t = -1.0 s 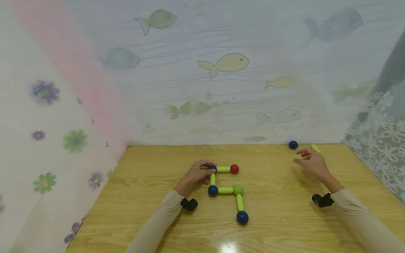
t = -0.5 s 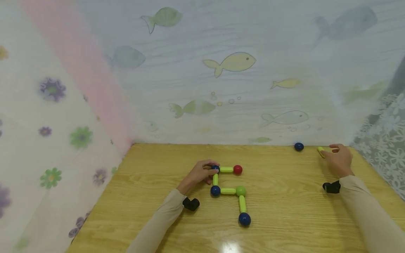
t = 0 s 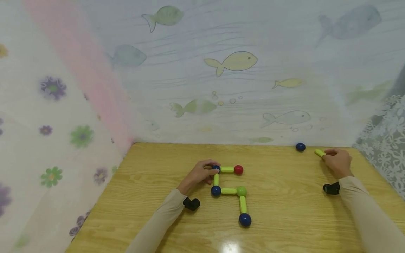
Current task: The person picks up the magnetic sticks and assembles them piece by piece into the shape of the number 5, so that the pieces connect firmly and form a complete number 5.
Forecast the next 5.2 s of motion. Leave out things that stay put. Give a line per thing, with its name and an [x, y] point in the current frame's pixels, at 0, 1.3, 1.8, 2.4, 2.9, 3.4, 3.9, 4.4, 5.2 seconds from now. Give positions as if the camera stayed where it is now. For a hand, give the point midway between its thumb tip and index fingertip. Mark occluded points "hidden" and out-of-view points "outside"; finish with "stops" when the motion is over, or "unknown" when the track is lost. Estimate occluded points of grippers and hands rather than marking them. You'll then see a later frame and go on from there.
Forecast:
yellow-green magnetic stick: [321, 154] [308, 168] [292, 175] [270, 183] [255, 191] [240, 203] [231, 211] [228, 220] [231, 220]
right hand: [321, 154] [307, 169] [291, 174] [269, 184] [253, 193] [240, 203] [230, 211] [228, 220] [231, 221]

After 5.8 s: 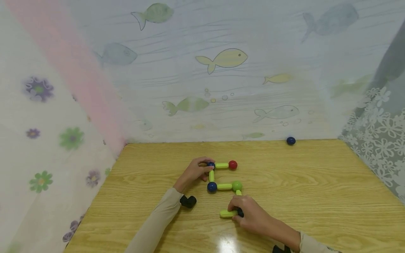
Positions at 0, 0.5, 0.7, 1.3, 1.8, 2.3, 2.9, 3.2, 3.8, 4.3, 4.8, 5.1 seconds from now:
dark blue magnetic ball: [291, 141] [291, 141] [291, 141] [291, 141] [291, 141] [291, 141] [291, 141] [291, 141] [290, 141] [288, 145] [289, 155] [283, 162]
right hand: [229, 215] [227, 215] [227, 215] [228, 215] [236, 202] [255, 177] [278, 156] [287, 148] [288, 141] [284, 144] [285, 154] [280, 162]

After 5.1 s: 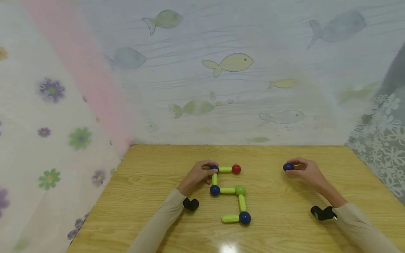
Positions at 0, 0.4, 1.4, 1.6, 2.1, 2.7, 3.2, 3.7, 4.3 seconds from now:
dark blue magnetic ball: [288, 167] [277, 176] [239, 199] [232, 204] [220, 213] [216, 215] stops
right hand: [285, 167] [273, 175] [234, 198] [228, 203] [216, 214] [210, 219] stops

